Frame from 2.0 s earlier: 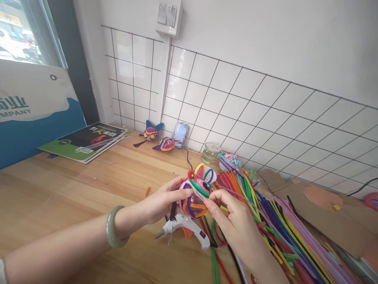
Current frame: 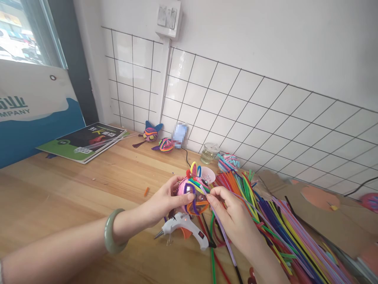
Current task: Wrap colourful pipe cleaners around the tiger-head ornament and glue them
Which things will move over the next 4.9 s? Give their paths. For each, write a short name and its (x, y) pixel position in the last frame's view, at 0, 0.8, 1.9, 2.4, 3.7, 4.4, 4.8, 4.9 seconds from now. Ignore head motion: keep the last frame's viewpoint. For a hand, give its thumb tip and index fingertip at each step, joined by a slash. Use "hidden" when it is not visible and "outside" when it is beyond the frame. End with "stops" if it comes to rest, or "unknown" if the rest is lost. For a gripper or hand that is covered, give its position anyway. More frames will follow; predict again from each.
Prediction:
colourful tiger-head ornament: (194, 194) (193, 194) (193, 193) (196, 187) (190, 184) (177, 160) stops
lilac pipe cleaner: (221, 226) (217, 227) (192, 277) stops
left hand: (196, 195)/(194, 183) (190, 188)/(195, 182) (180, 175)/(197, 184) (184, 182)/(191, 173) (185, 184)/(191, 174) (170, 160)/(178, 151) stops
right hand: (209, 194)/(209, 203) (209, 197)/(210, 207) (167, 259)/(164, 229) (181, 228)/(178, 197) (215, 210)/(208, 200) (208, 235)/(204, 244) (202, 226)/(202, 235) (194, 227)/(196, 230)

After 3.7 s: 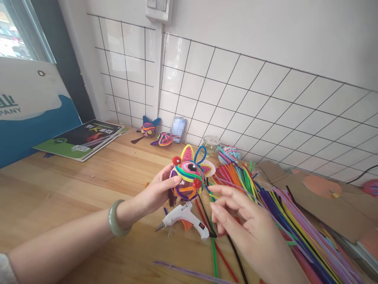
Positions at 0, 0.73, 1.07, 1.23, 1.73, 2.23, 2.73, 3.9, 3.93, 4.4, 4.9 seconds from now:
colourful tiger-head ornament: (188, 177) (174, 154) (175, 155) (174, 155) (175, 156) (176, 158) (173, 154) (165, 149) (166, 148) (169, 152) (173, 155)
white hot glue gun: (184, 216) (184, 216) (184, 216) (181, 217) (178, 216) (194, 211) (209, 198) (199, 199) (195, 201) (176, 212) (182, 213)
left hand: (183, 177)/(189, 167) (165, 153)/(175, 144) (165, 152)/(175, 145) (166, 154)/(174, 145) (163, 149)/(173, 144) (169, 157)/(174, 148) (171, 160)/(170, 145) (164, 148)/(162, 142) (163, 148)/(161, 142) (166, 151)/(164, 145) (170, 155)/(170, 149)
right hand: (213, 202)/(207, 192) (208, 227)/(204, 235) (202, 218)/(202, 227) (194, 219)/(196, 222) (184, 220)/(192, 221) (204, 216)/(202, 206) (218, 200)/(212, 200) (204, 198)/(204, 205) (200, 200)/(202, 208) (188, 210)/(190, 212) (162, 261)/(160, 265)

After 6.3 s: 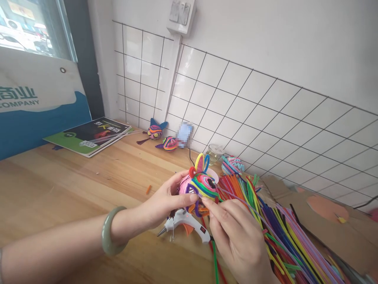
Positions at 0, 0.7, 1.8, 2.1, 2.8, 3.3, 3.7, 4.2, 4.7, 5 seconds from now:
colourful tiger-head ornament: (198, 189) (197, 190) (196, 191) (197, 195) (196, 198) (197, 197) (198, 195) stops
lilac pipe cleaner: hidden hidden (206, 197) (205, 199) (204, 200) (204, 200) (202, 205) (201, 211) stops
left hand: (199, 197)/(201, 175) (199, 196)/(199, 177) (198, 188)/(199, 177) (197, 189)/(201, 180) (196, 190)/(202, 183) (196, 190)/(203, 181) (194, 193)/(202, 181) (190, 200)/(200, 182) stops
right hand: (213, 213)/(203, 200) (210, 216)/(198, 203) (223, 208)/(207, 202) (225, 212)/(208, 204) (222, 214)/(207, 205) (221, 214)/(204, 206) (217, 219)/(204, 210) (220, 227)/(204, 216) stops

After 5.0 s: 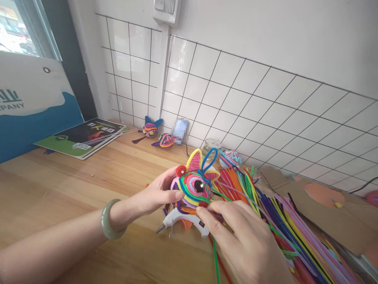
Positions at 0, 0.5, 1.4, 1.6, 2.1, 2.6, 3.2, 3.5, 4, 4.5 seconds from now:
lilac pipe cleaner: (191, 207) (193, 203) (196, 199) (196, 199) (195, 199) (194, 198) (192, 194) (193, 195) (206, 202) (203, 200)
left hand: (186, 194)/(194, 177) (187, 192)/(196, 177) (187, 183)/(197, 174) (188, 185)/(197, 174) (190, 190)/(199, 176) (188, 187)/(195, 171) (187, 184)/(195, 172) (187, 184)/(197, 175) (187, 184)/(197, 176) (182, 182)/(193, 171)
right hand: (213, 221)/(198, 211) (213, 219)/(199, 209) (214, 214)/(202, 202) (215, 214)/(201, 203) (214, 214)/(201, 203) (212, 214)/(199, 202) (210, 213)/(197, 199) (209, 213)/(197, 199) (209, 212)/(197, 200) (207, 214)/(192, 196)

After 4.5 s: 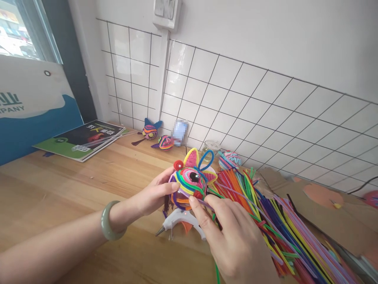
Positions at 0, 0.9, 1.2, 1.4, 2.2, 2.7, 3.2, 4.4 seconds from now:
colourful tiger-head ornament: (189, 185) (178, 173) (177, 170) (177, 170) (179, 171) (184, 178) (187, 184) (189, 176)
lilac pipe cleaner: (203, 202) (193, 167) (179, 142) (184, 142) (215, 165) (224, 195) (200, 192) (213, 193)
left hand: (182, 184)/(192, 172) (167, 164)/(179, 168) (166, 163)/(178, 168) (167, 162)/(179, 168) (172, 165)/(183, 166) (182, 175)/(184, 169) (186, 180)/(188, 173) (187, 191)/(192, 169)
right hand: (207, 216)/(192, 198) (172, 232)/(161, 230) (171, 232)/(161, 230) (175, 230)/(162, 228) (186, 219)/(175, 214) (202, 209)/(192, 198) (208, 202)/(197, 192) (195, 193)/(192, 185)

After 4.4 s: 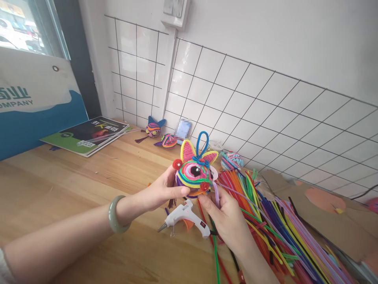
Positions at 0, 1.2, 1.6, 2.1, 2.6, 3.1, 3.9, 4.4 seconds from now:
colourful tiger-head ornament: (193, 174) (186, 170) (192, 177) (199, 199) (190, 176) (182, 165) (179, 160) (168, 153)
lilac pipe cleaner: (216, 192) (220, 201) (219, 201) (220, 202) (198, 257) (232, 255) (285, 252) (303, 214)
left hand: (192, 189)/(196, 168) (195, 185)/(192, 168) (200, 199)/(191, 173) (199, 218)/(207, 182) (198, 198)/(191, 168) (189, 181)/(182, 158) (186, 173)/(184, 157) (169, 153)/(171, 148)
right hand: (199, 191)/(195, 184) (205, 202)/(208, 218) (203, 198)/(202, 204) (208, 196)/(203, 195) (185, 269)/(197, 276) outside (361, 202)/(351, 242) (345, 189)/(353, 219)

